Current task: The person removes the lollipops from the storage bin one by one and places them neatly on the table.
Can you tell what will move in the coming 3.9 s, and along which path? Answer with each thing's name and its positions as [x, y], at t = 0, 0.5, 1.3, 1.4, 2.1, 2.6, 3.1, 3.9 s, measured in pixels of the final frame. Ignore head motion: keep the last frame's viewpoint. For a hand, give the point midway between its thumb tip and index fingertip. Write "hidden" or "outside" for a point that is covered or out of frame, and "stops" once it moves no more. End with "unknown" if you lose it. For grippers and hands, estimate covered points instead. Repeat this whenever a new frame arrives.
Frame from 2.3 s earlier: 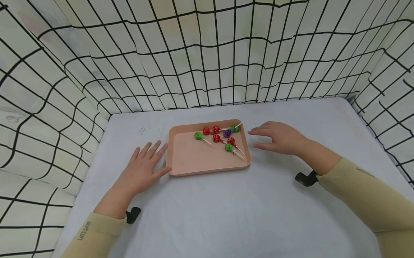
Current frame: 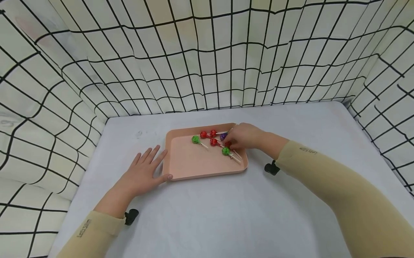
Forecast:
red lollipop: [229, 145] [229, 143] [232, 135] [234, 134] [254, 128] [258, 129] [254, 134] [253, 136]
right hand: [218, 148] [218, 147] [222, 136] [224, 134] [244, 128] [249, 129] [245, 134] [242, 132]

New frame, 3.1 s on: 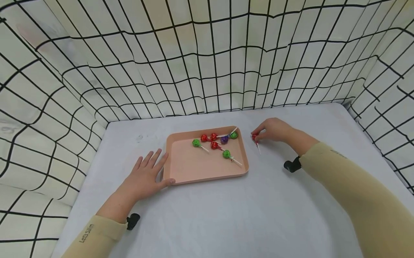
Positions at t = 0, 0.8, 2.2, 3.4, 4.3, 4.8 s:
green lollipop: [226, 154] [226, 154] [226, 154] [226, 154] [228, 144] [242, 133]
right hand: [246, 137] [243, 135] [219, 144] [216, 157] [219, 145] [232, 133]

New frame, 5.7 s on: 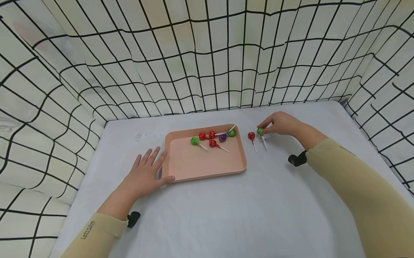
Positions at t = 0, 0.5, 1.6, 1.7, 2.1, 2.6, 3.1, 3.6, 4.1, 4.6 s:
right hand: [250, 132] [248, 134] [246, 129] [244, 129] [231, 131] [218, 133] [213, 140] stops

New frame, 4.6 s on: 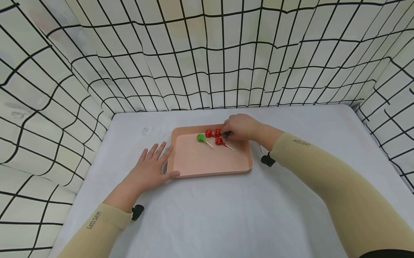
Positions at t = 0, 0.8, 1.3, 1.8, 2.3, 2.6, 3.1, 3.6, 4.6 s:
purple lollipop: [226, 135] [224, 137] [226, 147] [226, 152] [226, 151] [226, 151] [226, 151] [227, 153] [232, 137]
right hand: [217, 137] [215, 141] [217, 150] [215, 149] [216, 148] [216, 151] [215, 153] [217, 154] [222, 138]

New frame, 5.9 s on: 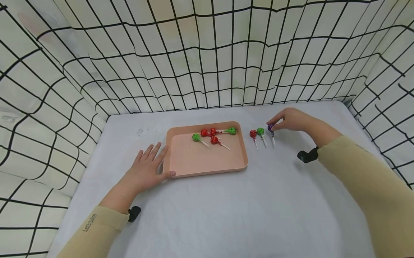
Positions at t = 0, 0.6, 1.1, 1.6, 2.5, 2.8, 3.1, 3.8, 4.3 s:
right hand: [261, 127] [257, 130] [256, 128] [255, 124] [224, 128] [214, 129] [210, 132] [205, 140] [205, 144]

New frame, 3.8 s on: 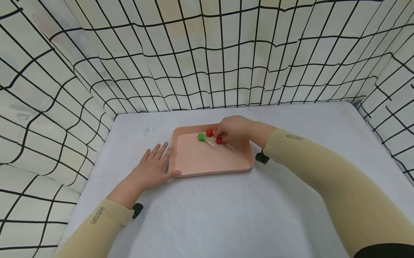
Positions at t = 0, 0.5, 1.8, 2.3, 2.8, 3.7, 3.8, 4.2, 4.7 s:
red lollipop: [220, 140] [220, 141] [224, 138] [238, 132] [266, 127] [281, 130] stops
right hand: [211, 140] [210, 143] [214, 138] [229, 131] [256, 127] [272, 130] [271, 129] [270, 128] [268, 124]

